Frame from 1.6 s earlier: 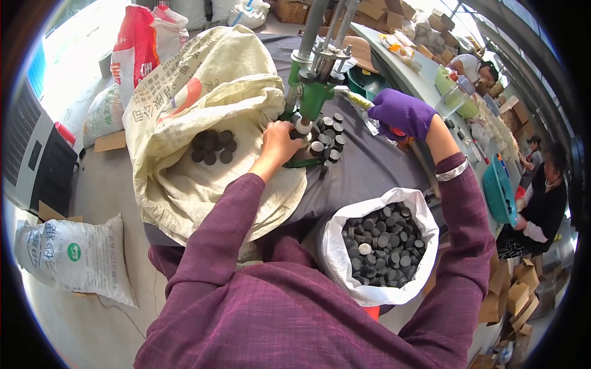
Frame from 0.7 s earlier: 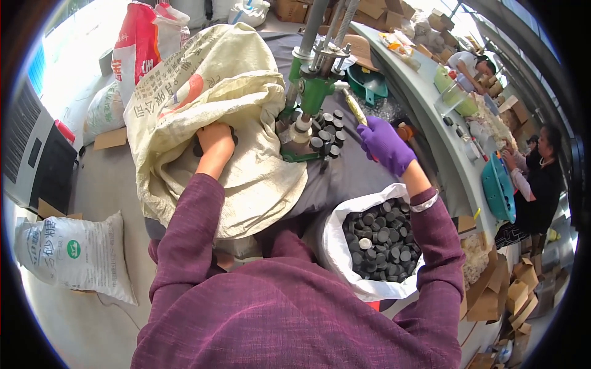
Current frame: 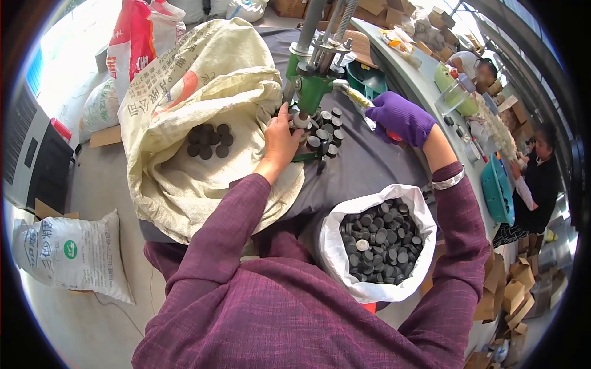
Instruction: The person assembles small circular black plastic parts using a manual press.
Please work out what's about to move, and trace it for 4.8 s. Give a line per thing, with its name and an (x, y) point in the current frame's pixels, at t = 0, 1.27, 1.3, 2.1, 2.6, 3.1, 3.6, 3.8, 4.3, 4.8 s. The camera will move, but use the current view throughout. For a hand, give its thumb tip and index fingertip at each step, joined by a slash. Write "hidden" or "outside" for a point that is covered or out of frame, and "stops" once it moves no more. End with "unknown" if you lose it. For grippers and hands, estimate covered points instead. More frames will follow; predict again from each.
press lever with red knob: (365, 103) (363, 102) (362, 103) (364, 102) (362, 119) (357, 114) (362, 105) (363, 105) (362, 105) (361, 118)
left hand: (300, 132)/(285, 105) (302, 159)/(298, 145) (302, 159)/(298, 146) (303, 135)/(290, 123) (309, 136)/(296, 117) (226, 122)/(215, 115) (298, 136)/(285, 105) (303, 133)/(284, 103) stops
right hand: (368, 114)/(375, 124) (365, 114)/(375, 124) (366, 114)/(376, 124) (366, 115)/(375, 124) (361, 132)/(364, 137) (356, 128)/(357, 137) (364, 118)/(371, 129) (364, 118)/(371, 129) (365, 119)/(372, 129) (359, 132)/(365, 137)

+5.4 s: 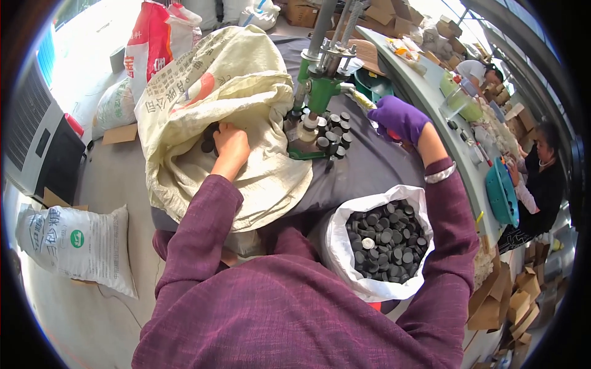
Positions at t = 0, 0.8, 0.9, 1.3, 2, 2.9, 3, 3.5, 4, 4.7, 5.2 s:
press lever with red knob: (367, 104) (368, 108) (366, 109) (362, 117) (362, 115) (364, 117) (361, 117) (361, 116) (358, 117) (362, 114) (364, 116)
left hand: (243, 144)/(237, 140) (316, 134)/(305, 125) (315, 135)/(303, 125) (306, 135)/(295, 114) (233, 155)/(234, 152) (301, 97)/(299, 107) (295, 96)/(293, 105) (302, 98)/(307, 106) (307, 97)/(317, 104) (284, 116)/(281, 116) (244, 171)/(245, 159)
right hand: (370, 116)/(379, 126) (369, 122)/(377, 131) (366, 123)/(373, 134) (362, 130)/(367, 135) (361, 127)/(364, 134) (361, 131)/(364, 137) (359, 130)/(361, 135) (360, 129)/(363, 136) (357, 132)/(360, 138) (358, 128)/(361, 133) (361, 129)/(362, 135)

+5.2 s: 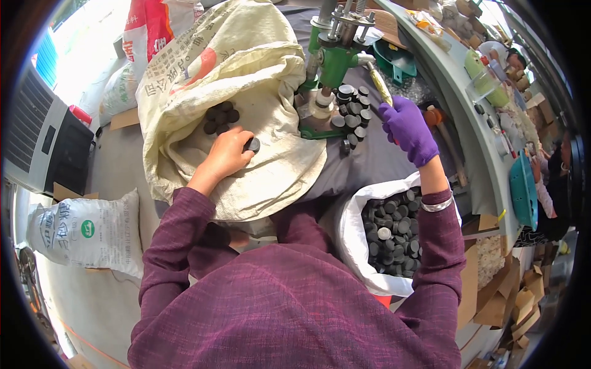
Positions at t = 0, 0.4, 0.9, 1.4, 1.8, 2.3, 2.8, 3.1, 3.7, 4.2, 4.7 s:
press lever with red knob: (383, 91) (384, 91) (382, 88) (388, 76) (386, 77) (383, 89) (387, 80) (383, 80) (386, 82) (384, 83) (383, 88)
black plastic disc: (252, 145) (300, 112) (313, 107) (319, 104) (318, 103) hidden hidden hidden hidden hidden hidden
black plastic disc: hidden hidden hidden hidden hidden hidden (243, 117) (259, 110) (318, 102) (317, 101) hidden
left hand: (250, 153)/(251, 139) (300, 118)/(295, 107) (317, 115)/(308, 103) (322, 113)/(315, 102) (327, 111)/(318, 98) (251, 116)/(247, 110) (238, 122)/(235, 115) (264, 116)/(254, 108) (328, 110)/(315, 100) (331, 110)/(315, 95) (268, 114)/(256, 107)
right hand: (380, 106)/(381, 113) (381, 106)/(382, 112) (380, 106)/(381, 113) (395, 89)/(404, 101) (391, 92)/(402, 105) (383, 106)/(386, 116) (390, 94)/(399, 105) (385, 96)/(394, 109) (384, 98)/(395, 114) (383, 98)/(393, 113) (382, 105)/(386, 111)

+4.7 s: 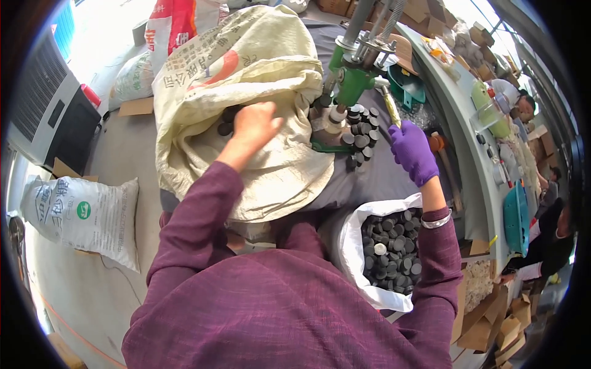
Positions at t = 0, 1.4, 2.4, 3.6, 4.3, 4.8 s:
press lever with red knob: (392, 111) (396, 108) (392, 109) (395, 102) (393, 113) (401, 84)
left hand: (281, 123)/(270, 115) (337, 129)/(327, 116) (237, 127)/(232, 122) (335, 129)/(326, 119) (303, 121)/(298, 108) (244, 128)/(236, 118)
right hand: (390, 127)/(393, 133) (394, 123)/(399, 137) (391, 124)/(393, 134) (397, 118)/(403, 131) (391, 129)/(392, 138) (420, 94)/(420, 89)

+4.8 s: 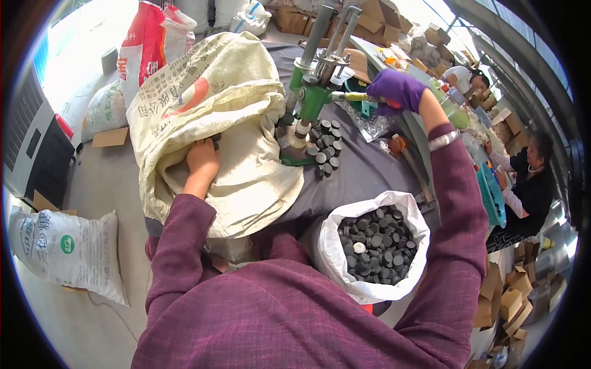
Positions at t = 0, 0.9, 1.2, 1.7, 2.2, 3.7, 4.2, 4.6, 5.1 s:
press lever with red knob: (362, 97) (365, 98) (360, 105) (357, 123) (355, 120) (360, 109) (355, 120) stops
black plastic disc: (216, 138) (301, 136) (296, 135) hidden hidden hidden hidden hidden hidden
left hand: (220, 150)/(211, 141) (308, 142)/(298, 131) (306, 142)/(294, 130) (237, 137)/(232, 128) (238, 147)/(228, 136) (309, 141)/(296, 131) (256, 132)/(247, 122) (210, 132)/(207, 122) (222, 140)/(220, 128)
right hand: (379, 104)/(380, 99) (376, 99)/(379, 100) (367, 114)/(374, 120) (358, 137)/(358, 143) (357, 134)/(359, 140) (363, 117)/(375, 131) (355, 134)/(357, 141) stops

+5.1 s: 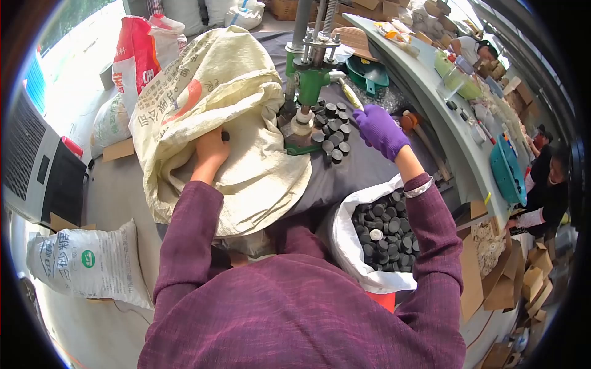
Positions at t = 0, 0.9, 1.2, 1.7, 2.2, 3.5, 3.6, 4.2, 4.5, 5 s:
press lever with red knob: (353, 99) (351, 97) (354, 91) (352, 100) (353, 91) (355, 98) (351, 96) (359, 70) (350, 52) (352, 51)
black plastic disc: (225, 136) (292, 126) (297, 123) hidden hidden hidden hidden hidden hidden hidden
black plastic disc: hidden (221, 149) (221, 149) (221, 149) (243, 140) hidden hidden hidden hidden hidden
left hand: (222, 140)/(219, 128) (300, 132)/(289, 123) (306, 128)/(295, 118) (273, 131)/(267, 116) (250, 145)/(241, 139) (191, 132)/(188, 104) (163, 128)/(164, 113) (163, 101)/(165, 93) (172, 144)/(173, 134) (187, 165)/(187, 148)
right hand: (353, 111)/(358, 122) (353, 112)/(361, 124) (357, 105)/(371, 118) (354, 113)/(360, 122) (358, 101)/(371, 114) (355, 110)/(358, 122) (355, 104)/(357, 117) (386, 65)/(369, 50) (351, 8)/(365, 18) (341, 110)/(342, 103)

